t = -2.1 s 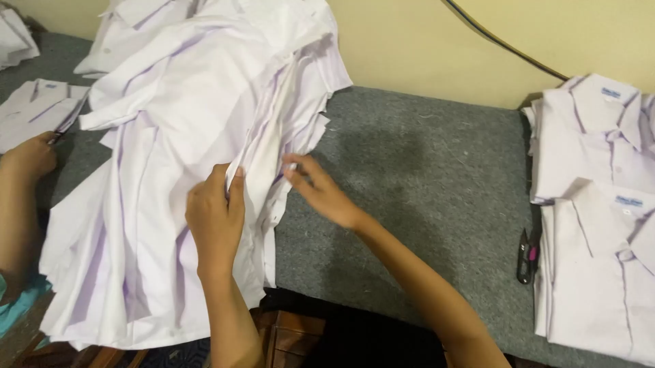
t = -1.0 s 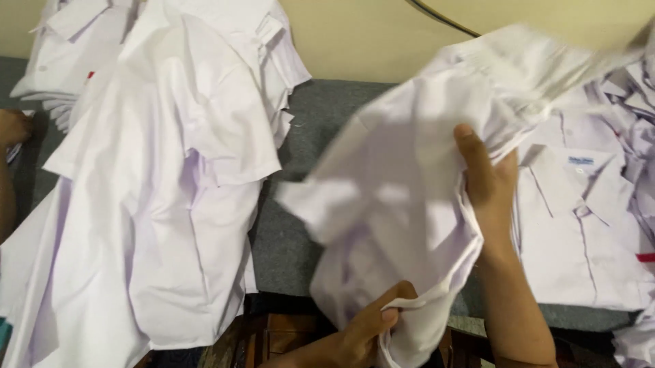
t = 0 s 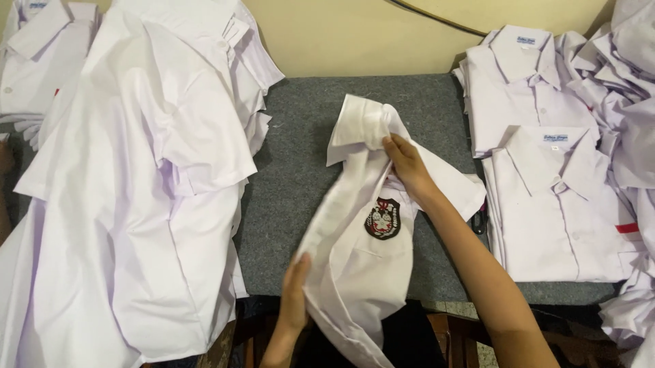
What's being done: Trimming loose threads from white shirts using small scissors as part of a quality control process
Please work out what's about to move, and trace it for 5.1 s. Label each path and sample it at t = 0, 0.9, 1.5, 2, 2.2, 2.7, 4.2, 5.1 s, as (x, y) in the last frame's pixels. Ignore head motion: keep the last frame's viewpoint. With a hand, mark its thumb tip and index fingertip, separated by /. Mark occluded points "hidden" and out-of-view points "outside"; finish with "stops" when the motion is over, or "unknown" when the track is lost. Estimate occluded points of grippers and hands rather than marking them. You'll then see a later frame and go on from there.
white short-sleeved shirt with pocket badge: (368, 225) (346, 223) (359, 217) (350, 218) (362, 213) (372, 219) (401, 224) (398, 224)
black and magenta thread snips: (478, 219) (478, 219) (478, 219) (478, 219) (478, 219) (472, 197) (649, 189) (535, 162)
left hand: (307, 256)/(318, 244) (255, 299)/(254, 274) (360, 217)/(344, 236) (381, 204)/(359, 186) (400, 201)/(386, 183) (393, 225)/(395, 210) (249, 153)/(248, 177) (302, 165)/(288, 154)
right hand: (385, 138)/(372, 137) (422, 149)/(429, 143) (420, 202)/(429, 196) (397, 196)/(396, 186) (449, 202)/(467, 205) (466, 214)/(477, 214) (612, 205)/(600, 201) (503, 165)/(531, 181)

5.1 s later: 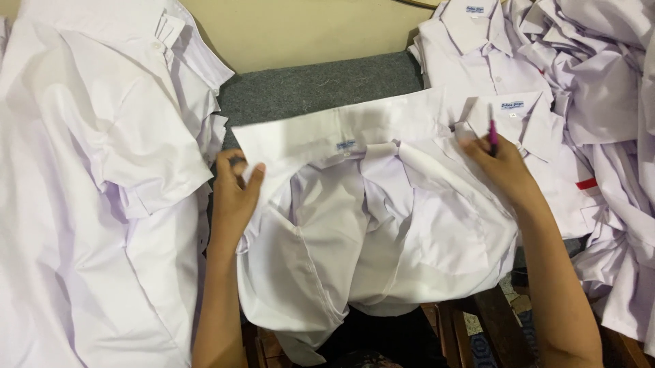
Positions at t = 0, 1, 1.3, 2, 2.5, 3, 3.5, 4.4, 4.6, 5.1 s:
white short-sleeved shirt with pocket badge: (368, 215) (343, 202) (345, 200) (341, 204) (335, 208) (329, 204) (331, 197) (326, 185) stops
black and magenta thread snips: (492, 135) (439, 82) (447, 78) (440, 87) (436, 79) (429, 90) (419, 94) (393, 84) (406, 83) (414, 67)
left hand: (261, 167)/(244, 158) (362, 153)/(338, 145) (331, 141)/(335, 135) (351, 202)/(335, 180) (278, 177)/(277, 162) (334, 130)/(338, 120) (345, 104)/(338, 104) (353, 128)/(350, 122) (364, 146)/(358, 124) (361, 142)/(359, 138)
right hand: (463, 141)/(492, 153) (404, 111)/(428, 109) (405, 119)/(430, 110) (400, 125)/(429, 115) (398, 101)/(426, 105) (402, 111)/(420, 115) (389, 131)/(410, 118) (386, 133)/(386, 118) (400, 127)/(404, 118) (405, 115)/(439, 109)

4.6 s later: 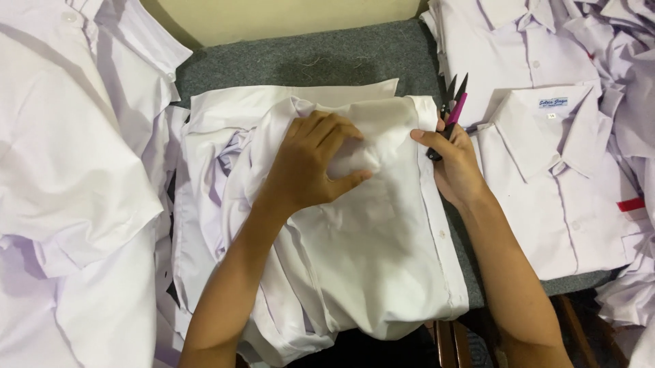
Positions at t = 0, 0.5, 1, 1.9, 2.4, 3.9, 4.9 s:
black and magenta thread snips: (451, 114) (502, 122) (430, 155) (486, 121) (472, 110) (453, 139) (461, 135)
left hand: (369, 170)/(361, 139) (364, 158)/(361, 155) (369, 166)/(368, 153) (369, 154)/(364, 150) (366, 161)/(356, 163) (376, 162)/(379, 151) (375, 158)/(374, 155)
right hand: (414, 135)/(419, 121) (427, 128)/(476, 123) (386, 154)/(416, 164) (417, 130)/(454, 137) (435, 135)/(455, 136) (399, 164)/(440, 160) (432, 152)/(449, 152)

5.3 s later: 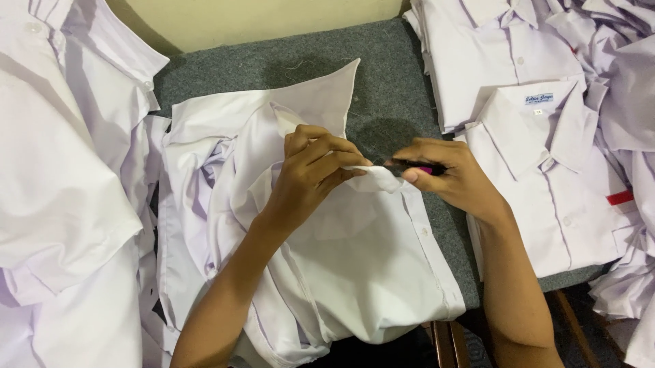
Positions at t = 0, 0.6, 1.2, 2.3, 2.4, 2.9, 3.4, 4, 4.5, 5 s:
left hand: (363, 159)/(364, 155) (362, 172)/(359, 160) (363, 172)/(361, 161) (364, 162)/(363, 158) (365, 162)/(364, 157) (370, 165)/(366, 159) (370, 159)/(367, 156) (368, 155)/(367, 154) (367, 165)/(369, 159) (366, 166)/(366, 158)
right hand: (399, 166)/(390, 156) (391, 182)/(388, 162) (392, 180)/(390, 165) (396, 175)/(397, 156) (393, 176)/(394, 158) (391, 176)/(392, 161) (390, 176)/(390, 162) (391, 178)/(391, 165) (394, 172)/(395, 157) (387, 172)/(390, 150)

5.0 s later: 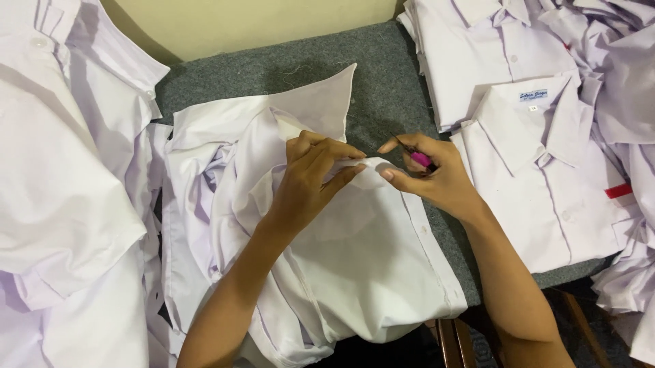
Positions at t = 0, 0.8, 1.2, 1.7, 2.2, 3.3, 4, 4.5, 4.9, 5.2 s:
black and magenta thread snips: (418, 157) (432, 145) (408, 167) (410, 163) (400, 166) (395, 167) (431, 126) (417, 154) (430, 155) (452, 135)
left hand: (361, 165)/(360, 157) (360, 166)/(360, 157) (361, 170)/(360, 157) (357, 167)/(354, 156) (357, 166)/(354, 153) (358, 165)/(356, 154) (356, 165)/(354, 153) (355, 164)/(355, 153) (349, 156)/(344, 144) (343, 147)/(336, 138)
right hand: (383, 172)/(385, 150) (396, 146)/(398, 145) (371, 163)/(373, 157) (391, 164)/(389, 137) (390, 169)/(393, 154) (385, 169)/(388, 160) (411, 131)/(424, 115) (380, 164)/(383, 155) (391, 163)/(396, 151) (408, 135)/(412, 144)

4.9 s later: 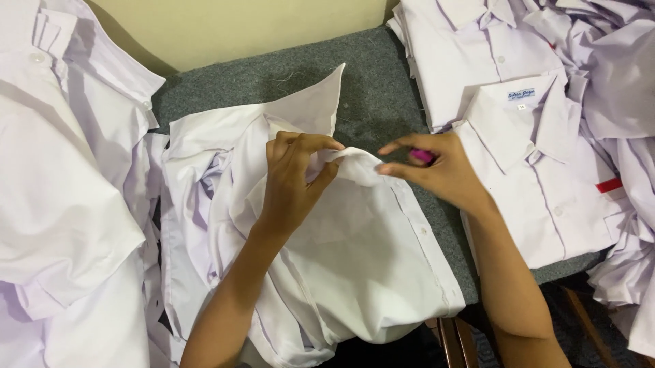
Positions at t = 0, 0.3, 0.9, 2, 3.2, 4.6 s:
black and magenta thread snips: (422, 156) (442, 136) (420, 166) (405, 179) (411, 182) (394, 187)
left hand: (342, 159)/(336, 148) (336, 151)/(329, 142) (324, 143)/(316, 134) (376, 206)/(362, 197) (375, 207)/(367, 199) (370, 202)/(359, 201)
right hand: (384, 165)/(388, 153) (399, 138)/(403, 146) (384, 196)/(387, 177) (377, 198)/(381, 191) (390, 182)/(398, 170) (389, 188)/(390, 173)

